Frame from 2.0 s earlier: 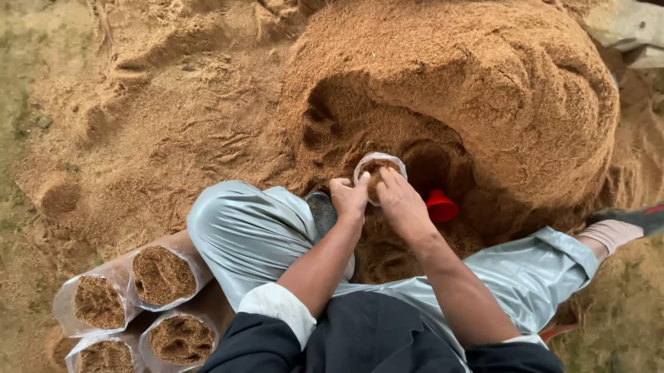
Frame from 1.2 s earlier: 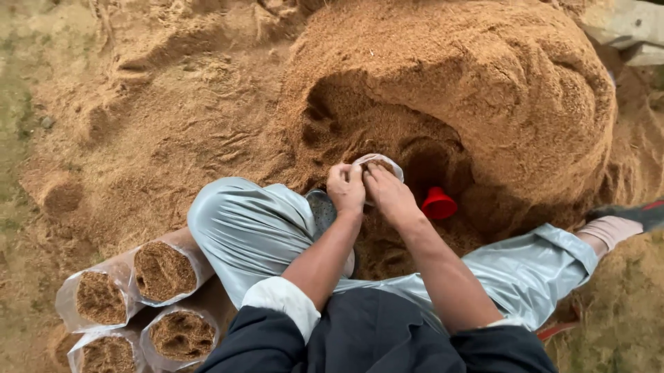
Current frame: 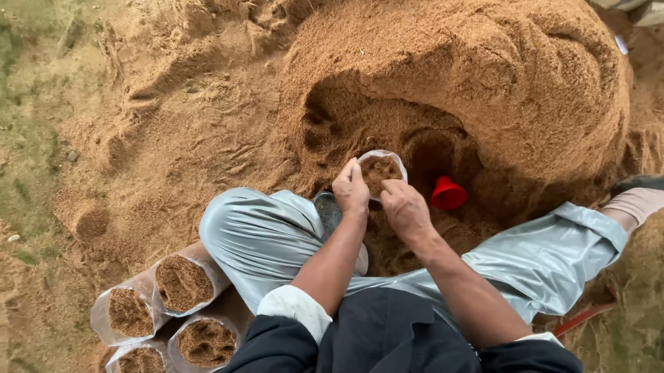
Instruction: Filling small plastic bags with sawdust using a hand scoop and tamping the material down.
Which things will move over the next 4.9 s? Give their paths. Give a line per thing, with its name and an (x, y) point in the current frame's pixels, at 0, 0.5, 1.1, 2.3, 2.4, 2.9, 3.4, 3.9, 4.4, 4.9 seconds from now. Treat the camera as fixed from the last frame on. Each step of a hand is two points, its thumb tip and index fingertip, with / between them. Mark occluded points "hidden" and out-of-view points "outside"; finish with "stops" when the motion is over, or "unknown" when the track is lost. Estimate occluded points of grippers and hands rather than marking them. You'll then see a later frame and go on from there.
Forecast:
clear plastic bag of sawdust: (381, 174) (379, 180) (380, 179) (376, 188) (377, 186) (374, 185) (382, 180) (375, 180) (372, 183) (387, 179)
red plastic scoop: (448, 194) (448, 194) (448, 194) (498, 214) (508, 224) (491, 184) (452, 174) (384, 176) (452, 167) (452, 210)
left hand: (356, 167)/(354, 161) (359, 173)/(351, 166) (360, 168)/(361, 158) (352, 168)/(351, 158) (353, 169)/(351, 159) (361, 183)/(347, 185) (370, 167)/(365, 163) (360, 167)/(358, 166) (354, 177)/(343, 170) (363, 167)/(362, 161)
right hand: (386, 196)/(384, 197) (374, 192)/(370, 183) (373, 193)/(365, 173) (506, 222)/(514, 213) (523, 231)/(527, 232) (483, 186)/(509, 193) (449, 184)/(462, 173) (390, 191)/(395, 170) (447, 172)/(478, 166) (405, 181)/(408, 178)

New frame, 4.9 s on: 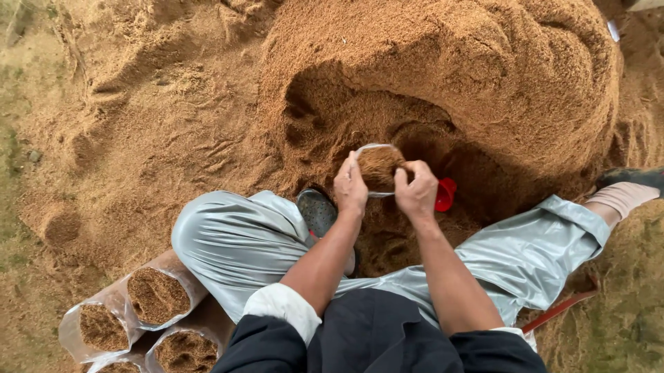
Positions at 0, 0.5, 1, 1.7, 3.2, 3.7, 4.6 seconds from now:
left hand: (354, 158)/(353, 150) (356, 159)/(356, 150) (356, 167)/(351, 171) (369, 160)/(360, 154) (361, 173)/(360, 166) (358, 168)/(353, 166) (351, 151)/(351, 154)
right hand: (398, 172)/(401, 169) (369, 192)/(366, 168) (388, 184)/(388, 181) (377, 183)/(369, 170) (379, 179)/(376, 166) (389, 182)/(390, 184) (382, 185)/(382, 185)

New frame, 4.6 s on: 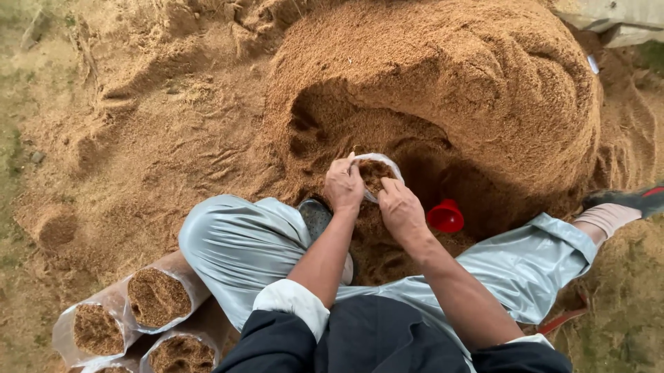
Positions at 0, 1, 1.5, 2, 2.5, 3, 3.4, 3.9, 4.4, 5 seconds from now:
left hand: (354, 162)/(354, 166) (356, 172)/(355, 170) (358, 188)/(354, 191) (353, 177)/(353, 175) (355, 181)/(352, 184) (359, 177)/(357, 178) (358, 180)/(358, 178) (362, 176)/(356, 177) (366, 180)/(362, 177) (362, 186)/(357, 180)
right hand: (385, 195)/(384, 196) (369, 198)/(361, 185) (386, 193)/(388, 193) (369, 198)/(361, 187) (389, 195)/(389, 197) (377, 194)/(370, 181) (385, 199)/(387, 200) (371, 197)/(366, 187) (385, 200)/(384, 200) (386, 199)/(387, 199)

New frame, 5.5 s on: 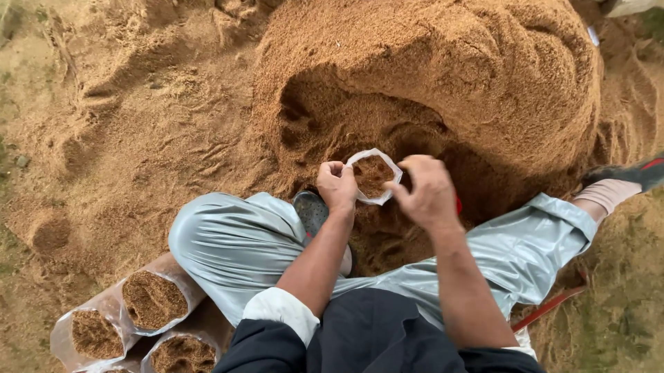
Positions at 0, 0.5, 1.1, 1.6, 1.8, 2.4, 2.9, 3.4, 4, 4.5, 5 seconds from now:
clear plastic bag of sawdust: (372, 176) (374, 175) (375, 174) (376, 165) (376, 164) (368, 168) (368, 173) (371, 173) (372, 167) (377, 158) (372, 161)
red plastic scoop: (458, 205) (448, 193) (475, 165) (445, 156) (434, 157) (437, 151) (447, 168) (459, 164) stops
left hand: (347, 168)/(343, 166) (350, 168)/(345, 167) (356, 189)/(343, 178) (356, 168)/(358, 162) (357, 163)/(358, 148) (348, 169)/(335, 153) (352, 175)/(345, 167) (350, 177)/(348, 166) (353, 171)/(350, 173) (355, 166)/(353, 161) (357, 169)/(346, 170)
right hand: (384, 190)/(402, 168) (459, 199)/(465, 185) (465, 170)/(488, 173) (439, 161)/(450, 156) (431, 166)/(449, 151) (417, 161)/(455, 143) (413, 168)/(423, 163) (380, 181)/(393, 154) (373, 203)/(370, 177) (376, 179)/(372, 176) (368, 184)/(373, 166)

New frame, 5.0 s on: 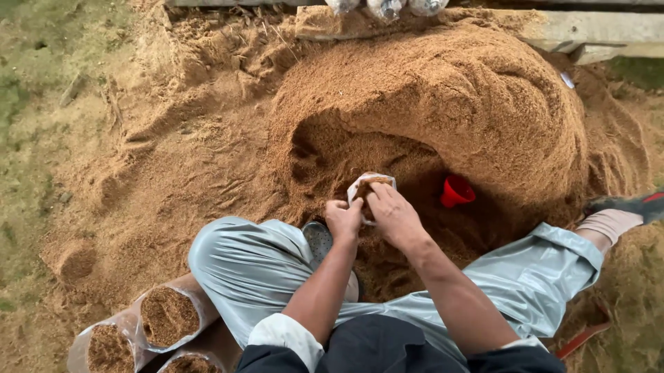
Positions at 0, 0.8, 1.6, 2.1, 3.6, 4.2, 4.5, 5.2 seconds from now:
red plastic scoop: (456, 192) (456, 192) (456, 192) (456, 192) (456, 192) (456, 192) (456, 192) (501, 216)
left hand: (359, 201)/(348, 203) (358, 187)/(350, 189) (355, 189)/(354, 185) (355, 193)/(351, 198) (349, 188)/(349, 192) stops
right hand: (369, 213)/(372, 196) (370, 208)/(364, 192) (372, 210)/(366, 179) (381, 200)/(382, 202) (383, 221)/(375, 184) (378, 196)/(382, 190) (481, 181)/(491, 199) (506, 214)/(523, 227)

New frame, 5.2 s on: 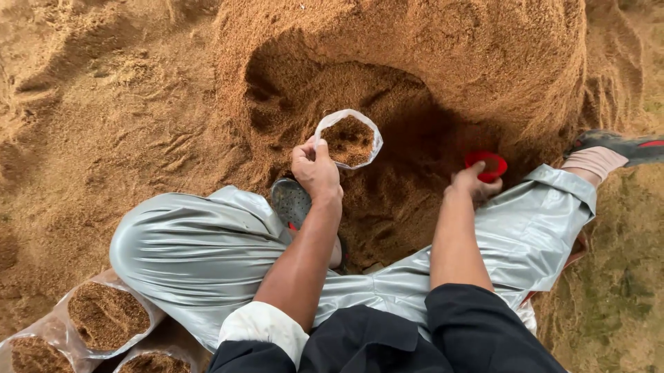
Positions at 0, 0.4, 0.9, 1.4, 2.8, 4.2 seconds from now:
red plastic scoop: (485, 166) (466, 145) (428, 126) (361, 137) (458, 151) (458, 151)
left hand: (321, 141)/(319, 146) (327, 145)/(315, 148) (331, 142)/(326, 144) (333, 138)/(330, 142) (323, 132)/(327, 130) (331, 148)/(323, 150)
right hand: (486, 161)/(501, 174) (461, 148)/(482, 149) (435, 131)/(441, 125) (356, 152)/(371, 123) (355, 174)/(345, 137) (366, 160)/(351, 150)

